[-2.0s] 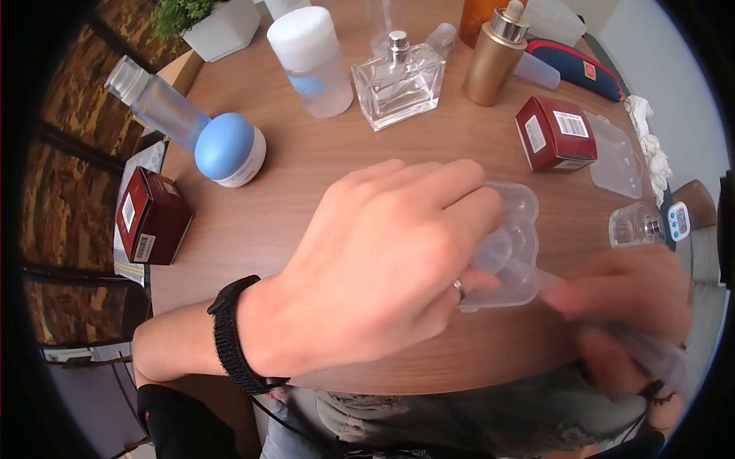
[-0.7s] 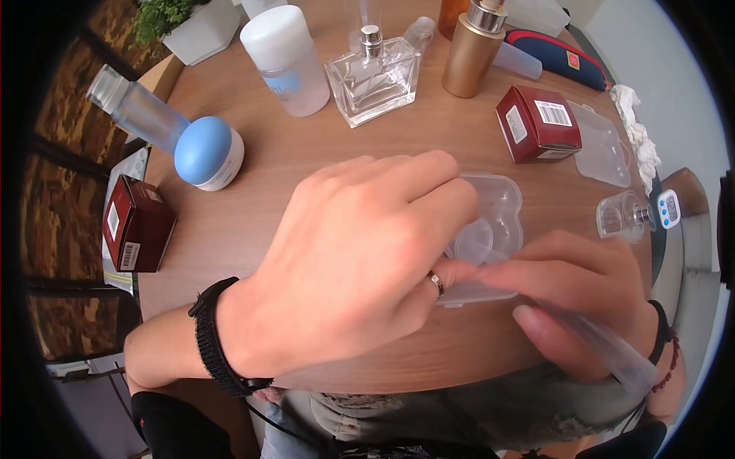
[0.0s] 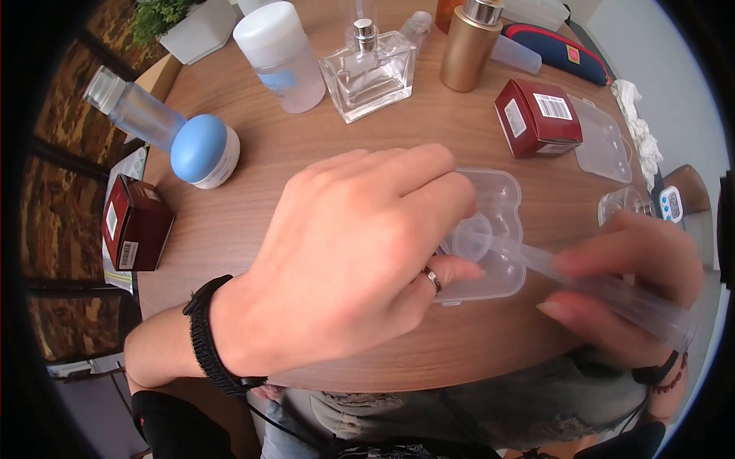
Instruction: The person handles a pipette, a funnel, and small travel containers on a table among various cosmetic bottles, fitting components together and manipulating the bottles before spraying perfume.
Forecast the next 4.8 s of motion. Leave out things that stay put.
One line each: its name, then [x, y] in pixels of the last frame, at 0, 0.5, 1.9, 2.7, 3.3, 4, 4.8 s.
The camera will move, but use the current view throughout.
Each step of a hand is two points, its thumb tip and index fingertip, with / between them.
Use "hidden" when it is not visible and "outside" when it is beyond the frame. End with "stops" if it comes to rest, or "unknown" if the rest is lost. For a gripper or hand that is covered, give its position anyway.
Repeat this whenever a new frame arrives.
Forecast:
clear plastic pipette: [597, 287] [599, 282] [589, 290] [589, 304] [609, 299] [633, 326] [648, 328]
right hand: [537, 315]/[572, 263] [693, 320]/[640, 259] [619, 317]/[611, 285] [539, 391]/[581, 294] [569, 304]/[577, 260] [606, 363]/[631, 315] [622, 341]/[645, 303]

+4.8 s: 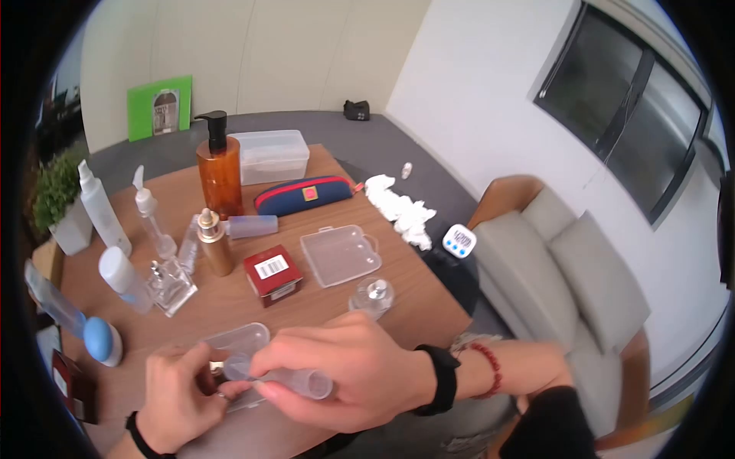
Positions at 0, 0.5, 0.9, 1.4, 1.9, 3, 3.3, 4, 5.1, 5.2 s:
clear plastic pipette: [289, 379] [283, 410] [288, 423] [309, 405] hidden [315, 399] [298, 393] [293, 382] [311, 393] [308, 387]
small clear plastic funnel: [238, 366] [244, 370] [250, 373] [257, 377] hidden [257, 373] [255, 373] [260, 373] stops
left hand: [241, 387]/[220, 368] [236, 393]/[215, 379] [246, 394]/[227, 367] [262, 393]/[244, 361] [253, 390]/[238, 359] [254, 388]/[244, 358] [255, 391]/[245, 365] [256, 389]/[245, 361] [266, 392]/[254, 365] [265, 394]/[253, 364]
right hand: [265, 387]/[259, 370] [278, 413]/[277, 393] [281, 427]/[285, 413] [331, 450]/[319, 434] [459, 422]/[436, 365] [332, 408]/[310, 399] [312, 411]/[288, 402] [314, 398]/[285, 388] [310, 401]/[295, 391] [314, 403]/[298, 396]

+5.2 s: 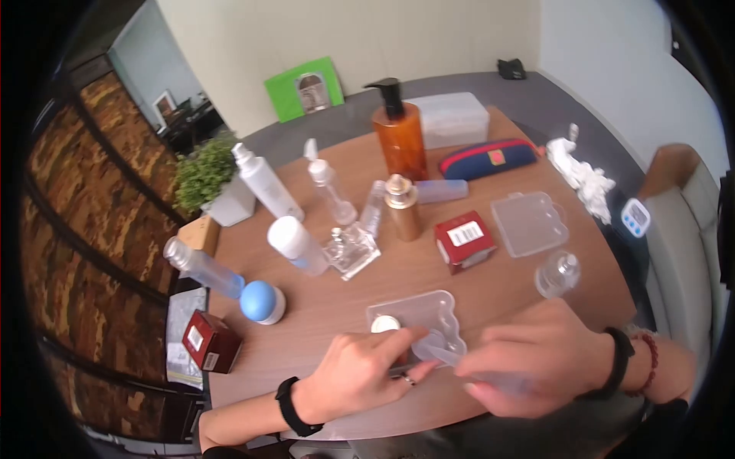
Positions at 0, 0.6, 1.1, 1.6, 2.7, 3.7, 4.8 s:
clear plastic pipette: [480, 369] [512, 348] [581, 235] [612, 223] [515, 230] [508, 341] [577, 276]
left hand: [427, 365]/[425, 334] [421, 363]/[418, 330] [404, 281]/[384, 229] [420, 217]/[397, 179] [356, 267]/[341, 238] [354, 308]/[347, 261] [366, 401]/[344, 369]
right hand: [479, 386]/[468, 377] [530, 357]/[509, 351] [596, 217]/[567, 228] [630, 197]/[610, 208] [555, 233]/[530, 208] [529, 336]/[526, 306] [587, 300]/[582, 266]

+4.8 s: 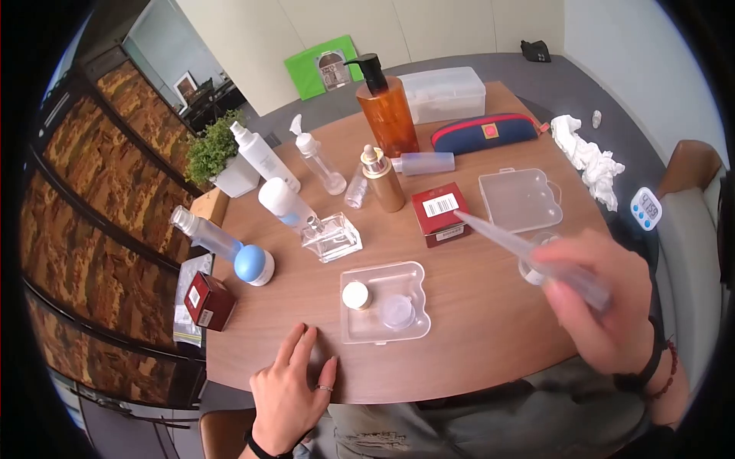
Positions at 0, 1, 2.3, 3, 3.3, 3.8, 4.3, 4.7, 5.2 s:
clear plastic pipette: [537, 257] [454, 171] [479, 321] [561, 212] [499, 217] [483, 213] [383, 186] [429, 319] [515, 219]
small clear plastic funnel: [397, 311] [397, 311] [397, 311] [397, 311] [397, 311] [397, 311] [397, 311] [397, 311] [383, 318]
left hand: [328, 364]/[311, 329] [203, 299]/[157, 268] [386, 346]/[371, 280] [351, 333]/[345, 274] [313, 283]/[302, 266] [295, 271]/[296, 256] [293, 282]/[291, 265] [370, 351]/[376, 304] [370, 340]/[377, 305]
right hand: [552, 289]/[541, 244] [495, 229]/[493, 231] [529, 343]/[536, 287] [614, 241]/[622, 190] [516, 246]/[507, 202] [508, 262]/[494, 215] [426, 229]/[400, 178] [453, 330]/[473, 282] [598, 291]/[577, 204]

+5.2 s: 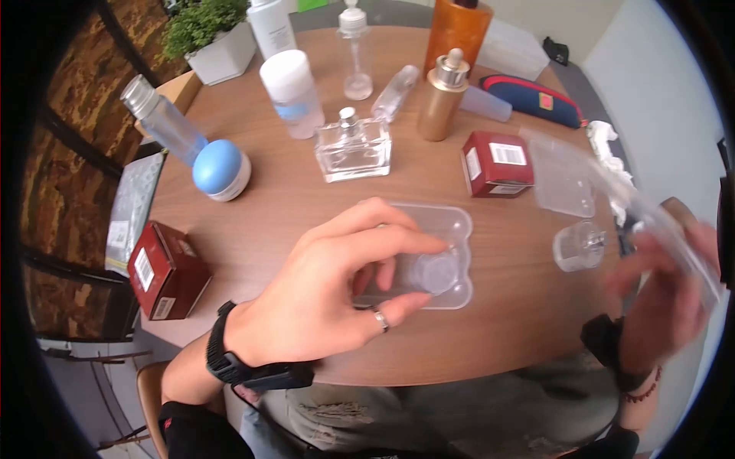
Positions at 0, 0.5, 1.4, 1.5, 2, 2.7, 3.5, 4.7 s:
clear plastic pipette: [632, 201] [613, 142] [538, 296] [560, 303] [549, 87] [579, 318] [538, 289] [515, 309]
small clear plastic funnel: [435, 271] [430, 270] [434, 269] [436, 267] [432, 268] [453, 275] [435, 271] [421, 275]
left hand: [412, 299]/[438, 253] [394, 269]/[410, 238] [405, 288]/[423, 244] [405, 296]/[425, 250] [409, 301]/[433, 256] [340, 189]/[325, 146] [407, 298]/[437, 244] [419, 300]/[420, 259]
right hand: [688, 288]/[687, 216] [646, 202]/[642, 138] [578, 363]/[590, 279] [587, 366]/[598, 285] [584, 156]/[576, 92] [578, 391]/[593, 314] [576, 320]/[563, 267] [543, 352]/[532, 301]

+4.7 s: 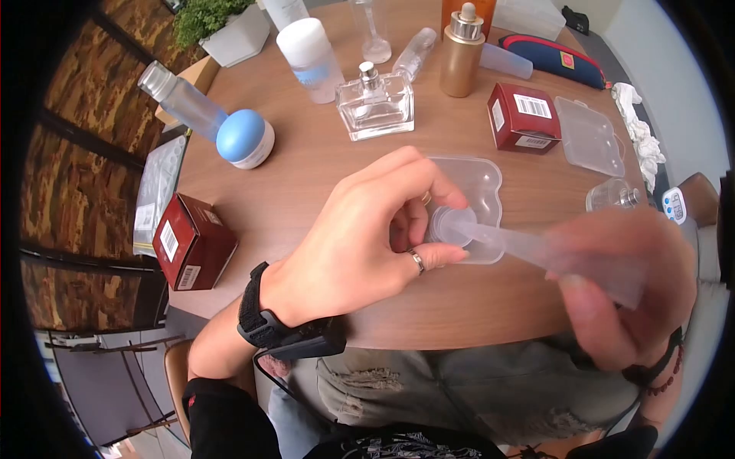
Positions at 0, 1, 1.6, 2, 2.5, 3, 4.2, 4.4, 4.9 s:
clear plastic pipette: [551, 254] [618, 71] [628, 216] [606, 270] [641, 119] [668, 169] [649, 217] [647, 215] [665, 244]
square glass perfume bottle: [376, 107] [376, 107] [376, 107] [376, 107] [376, 107] [376, 107] [388, 178] [374, 204] [352, 278]
left hand: [452, 255]/[452, 211] [457, 261]/[461, 214] [451, 253]/[446, 210] [452, 256]/[443, 209] [439, 225]/[450, 139] [380, 118]/[387, 42] [266, 125]/[418, 100] [217, 143]/[396, 144] [200, 259]/[376, 198]
right hand: [582, 302]/[569, 244] [663, 150]/[648, 77] [712, 243]/[677, 176] [644, 356]/[667, 235] [686, 140]/[655, 96] [699, 196]/[676, 148] [699, 246]/[676, 189] [696, 243]/[674, 187] [695, 267]/[677, 213]

